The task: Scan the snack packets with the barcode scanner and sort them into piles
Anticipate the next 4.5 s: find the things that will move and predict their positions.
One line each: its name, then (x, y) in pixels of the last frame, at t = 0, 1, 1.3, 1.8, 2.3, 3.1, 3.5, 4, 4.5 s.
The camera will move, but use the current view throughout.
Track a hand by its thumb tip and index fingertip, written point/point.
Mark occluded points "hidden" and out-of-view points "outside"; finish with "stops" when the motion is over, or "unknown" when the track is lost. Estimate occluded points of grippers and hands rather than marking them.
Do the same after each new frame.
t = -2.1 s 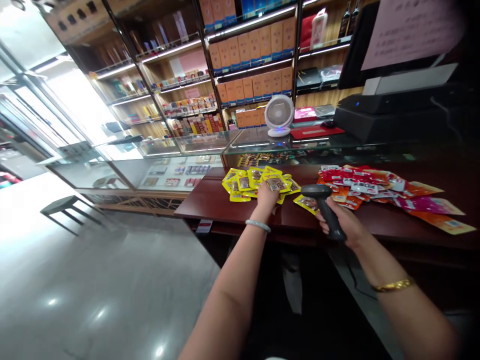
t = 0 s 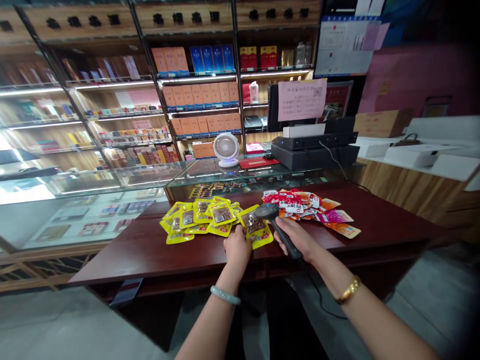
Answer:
black barcode scanner: (277, 226) (282, 229) (293, 219) (299, 209) (269, 220) (279, 220) stops
yellow snack packet: (255, 226) (219, 208) (207, 206) (218, 202) stops
red and white snack packet: hidden (275, 193) (275, 193) (271, 196) (254, 194) (252, 203) (244, 203) hidden hidden
orange snack packet: hidden hidden hidden hidden hidden hidden (266, 208) (257, 200) (259, 195)
left hand: (251, 238)/(245, 235) (215, 208)/(206, 202) (235, 201)/(228, 196) (267, 198)/(262, 200) (248, 201)/(246, 203) (252, 202)/(249, 202) (264, 209)/(259, 210) (249, 198)/(250, 197) (250, 196)/(252, 197)
right hand: (275, 218)/(278, 229) (278, 220)/(278, 229) (290, 210)/(290, 220) (297, 201)/(297, 210) (271, 211)/(266, 220) (282, 212)/(274, 217) (283, 211)/(275, 217) (283, 212)/(278, 222) (279, 214)/(274, 221)

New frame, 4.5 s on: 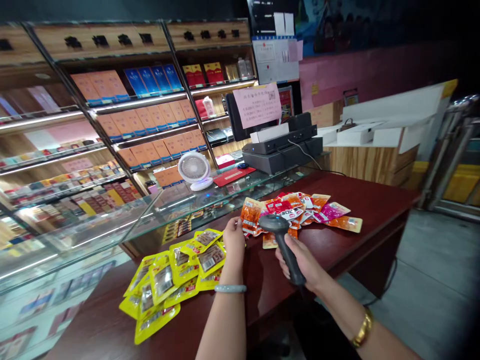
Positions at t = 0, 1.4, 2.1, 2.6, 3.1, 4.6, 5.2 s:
black barcode scanner: (282, 243) (286, 238) (284, 239) (287, 238) (284, 240) (283, 238) (287, 234)
orange snack packet: (251, 215) (233, 225) (228, 220) stops
orange snack packet: hidden hidden (252, 222) (255, 218) (253, 222) (240, 221) hidden
red and white snack packet: hidden hidden hidden hidden hidden (248, 216) (237, 213)
left hand: (240, 220)/(243, 220) (259, 230)/(251, 227) (245, 225)/(245, 224) (240, 230)/(245, 220) (235, 229)/(243, 221) (234, 236)/(231, 228) (224, 236)/(221, 226)

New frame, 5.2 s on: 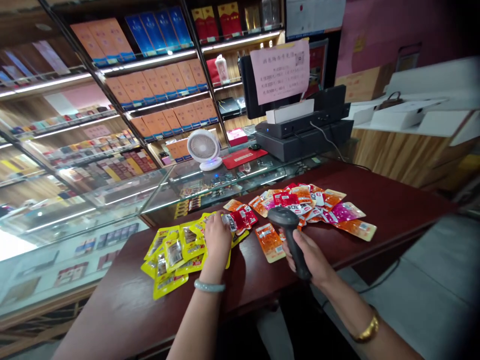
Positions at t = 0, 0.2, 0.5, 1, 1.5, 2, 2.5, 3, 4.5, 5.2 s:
black barcode scanner: (290, 237) (298, 243) (300, 252) (285, 256) (276, 241) (280, 241) (273, 238) (291, 243) (301, 231) (284, 229)
orange snack packet: (269, 242) (269, 242) (269, 242) (249, 233) (246, 216) (241, 227) hidden hidden hidden hidden
orange snack packet: (259, 206) (259, 206) (259, 206) (259, 206) (259, 206) (256, 206) (242, 216) (245, 213) hidden hidden
red and white snack packet: hidden hidden hidden hidden hidden hidden hidden (282, 203) (264, 211) (259, 208)
left hand: (228, 225)/(225, 214) (249, 228)/(243, 218) (267, 237)/(256, 227) (246, 228)/(236, 223) (245, 207)/(238, 201) (246, 198)/(244, 200) (231, 205)/(230, 207) (246, 203)/(244, 202) (255, 206)/(251, 205) (258, 202)/(258, 207)
right hand: (293, 232)/(287, 241) (300, 235)/(295, 245) (301, 244)/(295, 251) (287, 249)/(284, 259) (278, 232)/(272, 240) (283, 232)/(275, 238) (275, 230)/(269, 237) (292, 235)/(286, 243) (302, 222)/(298, 231) (286, 220)/(283, 231)

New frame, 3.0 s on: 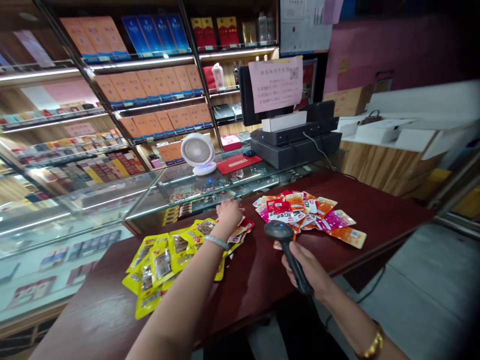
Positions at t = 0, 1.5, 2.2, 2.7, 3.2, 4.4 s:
black barcode scanner: (287, 251) (298, 238) (281, 237) (299, 242) (303, 246) (302, 248)
red and white snack packet: (278, 209) (260, 217) (255, 215) (223, 229) (219, 227) (219, 227)
red and white snack packet: hidden (270, 231) (270, 231) (270, 231) (276, 224) (287, 224)
left hand: (241, 209)/(239, 208) (250, 212)/(246, 211) (254, 208)/(253, 213) (227, 208)/(225, 206) (267, 220)/(262, 214) (268, 215)/(259, 219)
right hand: (289, 242)/(283, 251) (299, 229)/(294, 238) (284, 227)/(280, 238) (300, 233)/(298, 245) (306, 238)/(302, 251) (303, 241)/(300, 251)

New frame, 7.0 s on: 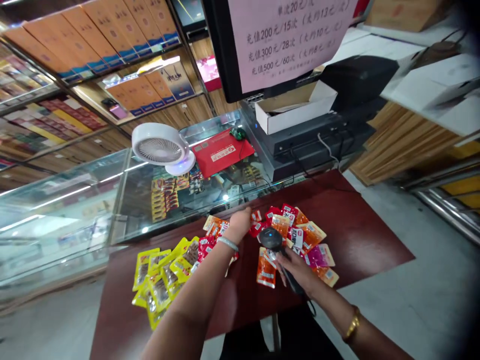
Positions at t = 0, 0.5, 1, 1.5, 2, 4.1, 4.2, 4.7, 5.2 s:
black barcode scanner: (278, 254) (257, 279) (241, 287) (269, 263) (264, 258) (249, 274) (255, 274) (283, 271) (274, 261)
orange snack packet: (254, 216) (237, 239) (217, 225) stops
red and white snack packet: (259, 228) (259, 228) (259, 228) (254, 224) (240, 234) (233, 228) stops
orange snack packet: hidden hidden hidden hidden (263, 237) (263, 237) (263, 237) (267, 234) (254, 241)
left hand: (255, 224)/(250, 215) (233, 242)/(234, 245) (197, 252)/(197, 250) (247, 219)/(240, 215) (235, 235)/(226, 228) (219, 261)/(221, 252) (207, 258)/(209, 251) (260, 238)/(255, 234) (253, 251)/(249, 242)
right hand: (275, 253)/(275, 255) (254, 295)/(251, 275) (238, 307)/(238, 286) (266, 276)/(266, 262) (262, 271)/(262, 258) (248, 293)/(244, 275) (252, 292)/(249, 271) (279, 284)/(277, 269) (271, 275)/(269, 262)

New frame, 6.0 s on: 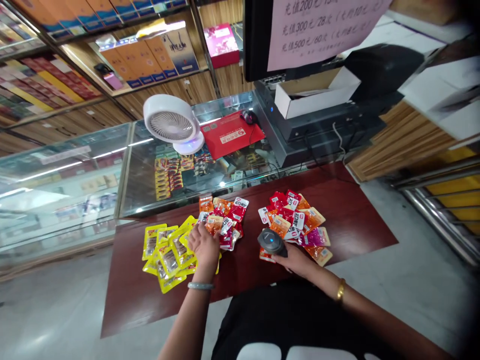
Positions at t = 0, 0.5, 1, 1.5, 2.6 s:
black barcode scanner: (274, 245) (290, 245) (278, 245) (264, 245) hidden
orange snack packet: (266, 254) (271, 248) (267, 244) (250, 236) (209, 230)
left hand: (218, 230)/(205, 223) (266, 244)/(263, 230) (267, 247)/(257, 234) (252, 249)/(243, 240) (267, 238)/(262, 230)
right hand: (270, 256)/(268, 243) (287, 256)/(288, 254) unknown

